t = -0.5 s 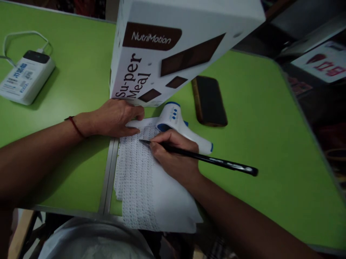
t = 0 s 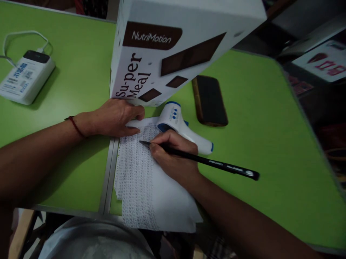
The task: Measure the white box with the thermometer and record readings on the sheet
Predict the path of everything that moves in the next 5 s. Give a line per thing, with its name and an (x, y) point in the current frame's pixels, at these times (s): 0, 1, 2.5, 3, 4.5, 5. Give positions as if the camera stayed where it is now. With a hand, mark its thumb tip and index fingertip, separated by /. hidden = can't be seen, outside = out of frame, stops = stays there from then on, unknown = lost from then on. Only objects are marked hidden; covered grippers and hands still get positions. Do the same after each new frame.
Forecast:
black pen: (194, 157) (194, 156) (192, 158) (194, 157) (159, 165) (159, 165)
white and blue infrared thermometer: (181, 127) (181, 127) (181, 127) (181, 127) (192, 117) (202, 123)
white NutriMotion Super Meal box: (162, 56) (162, 56) (162, 56) (162, 56) (163, 55) (170, 70)
left hand: (133, 129)/(137, 120) (134, 129)/(137, 121) (134, 129)/(138, 119) (133, 129)/(137, 120) (136, 96)/(121, 54) (140, 105)/(133, 78)
right hand: (152, 145)/(152, 150) (152, 145)/(152, 149) (152, 146)/(153, 151) (154, 145)/(155, 150) (182, 124)/(191, 113) (181, 147)/(168, 143)

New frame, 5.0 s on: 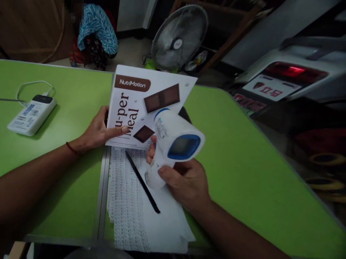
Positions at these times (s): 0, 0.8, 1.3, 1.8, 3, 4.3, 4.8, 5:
black pen: (143, 182) (143, 182) (143, 182) (143, 182) (156, 173) (182, 166) (179, 168) (178, 169)
white and blue infrared thermometer: (168, 147) (162, 143) stops
white NutriMotion Super Meal box: (146, 107) (148, 108) (148, 108) hidden (141, 98) stops
right hand: (155, 166)/(150, 163) (157, 156)/(144, 149) (155, 156)/(144, 152) (154, 158)/(144, 153) (147, 163)/(141, 147) (145, 161)/(142, 160) (145, 159)/(146, 164) (144, 159)/(147, 165)

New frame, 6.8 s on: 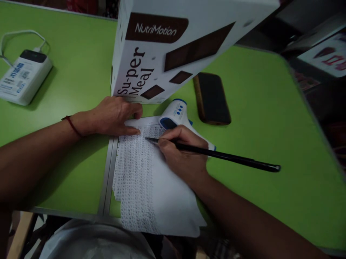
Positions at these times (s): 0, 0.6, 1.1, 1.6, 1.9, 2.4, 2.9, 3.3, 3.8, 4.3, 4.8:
right hand: (160, 139)/(164, 145) (161, 138)/(165, 146) (156, 141)/(160, 146) (158, 142)/(163, 147) (158, 141)/(163, 147) (159, 139)/(166, 147) (159, 140)/(164, 147) (157, 144)/(162, 149) (158, 143)/(164, 149) (158, 143)/(164, 149) (156, 145)/(162, 151)

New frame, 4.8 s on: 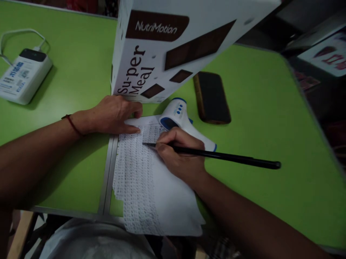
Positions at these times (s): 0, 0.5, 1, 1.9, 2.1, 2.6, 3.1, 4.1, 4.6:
black pen: (204, 153) (206, 152) (211, 151) (204, 154) (205, 152) (208, 151) (211, 150) (151, 166) (151, 166)
white and blue infrared thermometer: (183, 121) (183, 121) (183, 121) (183, 121) (183, 121) (183, 121) (183, 121) (180, 122) (316, 99)
white NutriMotion Super Meal box: (166, 50) (166, 50) (166, 50) (166, 50) (166, 50) (166, 50) (166, 50) (175, 53) (179, 54)
right hand: (156, 144)/(162, 150) (157, 143)/(164, 149) (160, 143)/(166, 148) (155, 146)/(163, 151) (157, 144)/(163, 150) (158, 145)/(165, 151) (160, 144)/(167, 150) (174, 130)/(180, 118) (223, 128)/(225, 114)

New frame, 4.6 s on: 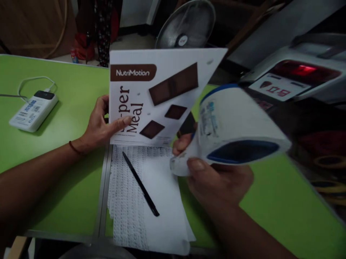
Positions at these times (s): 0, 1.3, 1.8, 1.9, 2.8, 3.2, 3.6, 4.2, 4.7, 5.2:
black pen: (141, 183) (141, 183) (141, 183) (141, 183) (141, 183) (151, 176) (160, 173) (172, 169) stops
white and blue infrared thermometer: (216, 137) (173, 144) (173, 144) (173, 144) (160, 142) (157, 144) stops
white NutriMotion Super Meal box: (154, 97) (158, 109) (157, 110) (158, 110) (140, 92) stops
left hand: (131, 122)/(118, 99) (136, 136)/(127, 108) (135, 136)/(128, 108) (136, 135)/(127, 108) (122, 116)/(104, 75) (130, 142)/(132, 140) (127, 145)/(129, 142) (126, 150)/(128, 142) stops
right hand: (184, 152)/(185, 141) (170, 160)/(155, 152) (166, 160)/(155, 157) (165, 161)/(154, 157) (152, 150)/(158, 140) (147, 167)/(134, 159) unknown

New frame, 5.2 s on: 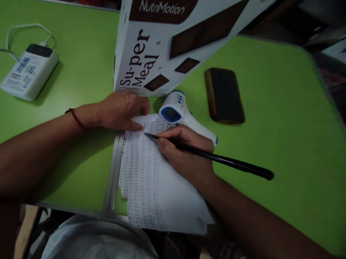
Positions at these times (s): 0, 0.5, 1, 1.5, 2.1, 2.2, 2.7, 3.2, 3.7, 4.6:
black pen: (203, 153) (206, 153) (210, 154) (200, 154) (202, 155) (202, 156) (205, 157) (210, 157) (204, 156) (205, 158)
right hand: (159, 138)/(158, 139) (161, 138)/(160, 141) (163, 138)/(163, 140) (157, 140)/(157, 141) (159, 140)/(158, 142) (159, 141)/(158, 144) (161, 141)/(160, 144) (163, 140)/(163, 144) (160, 141)/(158, 143) (160, 143)/(159, 146)

